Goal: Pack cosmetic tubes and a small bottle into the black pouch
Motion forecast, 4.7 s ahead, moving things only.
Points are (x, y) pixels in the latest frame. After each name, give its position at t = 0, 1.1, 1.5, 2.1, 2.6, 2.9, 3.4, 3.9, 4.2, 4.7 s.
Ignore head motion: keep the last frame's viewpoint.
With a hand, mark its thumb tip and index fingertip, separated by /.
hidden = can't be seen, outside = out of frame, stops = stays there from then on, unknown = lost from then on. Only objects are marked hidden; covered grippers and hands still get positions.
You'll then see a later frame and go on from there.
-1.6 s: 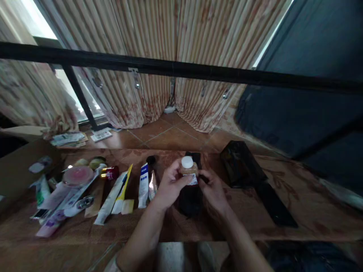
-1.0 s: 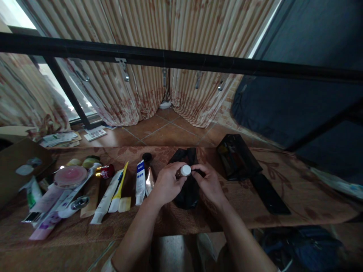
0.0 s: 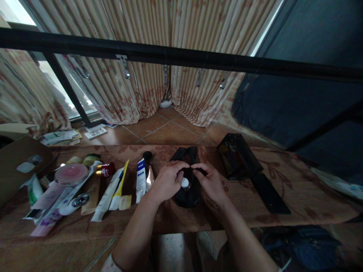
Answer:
left hand: (182, 172)/(192, 168) (181, 173)/(185, 168) (181, 170)/(186, 168) (173, 170)/(179, 171) (174, 164)/(179, 165) (180, 162)/(179, 163) (180, 172)/(180, 160) (176, 172)/(176, 159) (173, 171)/(173, 157) (170, 169)/(171, 158)
right hand: (195, 171)/(190, 168) (196, 173)/(191, 169) (198, 170)/(194, 167) (197, 168)/(201, 156) (196, 169)/(199, 158) (196, 169)/(198, 158) (197, 169)/(198, 157) (200, 169)/(198, 157) (198, 168)/(195, 158) (195, 167)/(191, 161)

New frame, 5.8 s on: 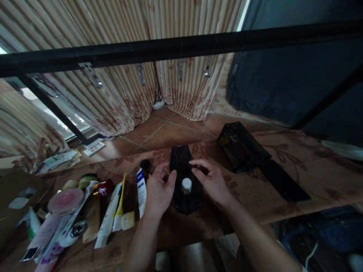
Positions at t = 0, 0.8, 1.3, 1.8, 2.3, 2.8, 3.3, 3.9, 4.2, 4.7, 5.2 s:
white and blue tube: (141, 192) (141, 192) (141, 192) (142, 192) (140, 186) (137, 178) (140, 164) (154, 174) (172, 171) (185, 175) (183, 174)
left hand: (174, 169)/(171, 164) (146, 171)/(151, 165) (141, 173)/(145, 171) (144, 186)/(140, 182) unknown

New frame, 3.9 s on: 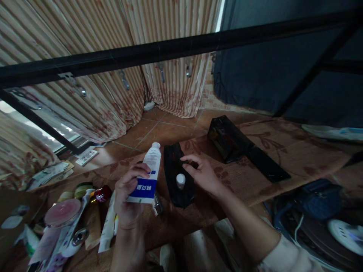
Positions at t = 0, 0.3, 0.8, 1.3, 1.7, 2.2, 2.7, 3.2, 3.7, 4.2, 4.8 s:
white and blue tube: (147, 175) (165, 170) (179, 172) (177, 172) (183, 176) (186, 184) (191, 185) (184, 169) (182, 169) stops
left hand: (136, 182)/(148, 180) (163, 183)/(168, 176) (178, 179)/(185, 176) (179, 176)/(183, 177) (184, 172)/(188, 175) (188, 174)/(189, 171) (189, 188)/(197, 181) (193, 188)/(194, 186) (187, 187)/(193, 189) (173, 171)/(175, 166) (164, 169)/(166, 165)
right hand: (184, 165)/(180, 162) (184, 165)/(180, 162) (187, 166)/(181, 160) (190, 166)/(183, 159) (190, 165)/(184, 159) (190, 166)/(184, 160) (190, 165)/(184, 159) (190, 165)/(184, 159) (189, 165)/(183, 159) (189, 164)/(186, 154) (184, 165)/(184, 154)

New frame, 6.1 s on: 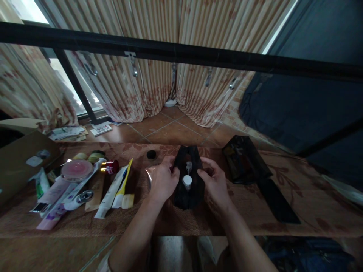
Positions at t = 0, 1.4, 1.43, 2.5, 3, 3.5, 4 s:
left hand: (175, 168)/(177, 161) (176, 169)/(183, 164) stops

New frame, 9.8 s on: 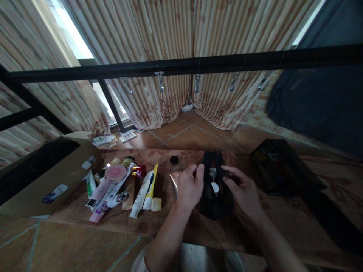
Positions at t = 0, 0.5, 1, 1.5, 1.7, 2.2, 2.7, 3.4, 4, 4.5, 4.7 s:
metallic rose-gold tube: (174, 184) (174, 184) (174, 184) (174, 184) (174, 184) (174, 184) (185, 188) (184, 167) (189, 173) (182, 177) (181, 180)
left hand: (202, 166)/(198, 180) (202, 166)/(198, 180) (202, 166)/(199, 180) (203, 166)/(200, 180) (200, 166)/(198, 179) (177, 175)/(174, 176) (185, 192)/(179, 174) (185, 176)/(182, 169) (188, 162)/(186, 165) (171, 153)/(193, 160) (170, 154)/(194, 160)

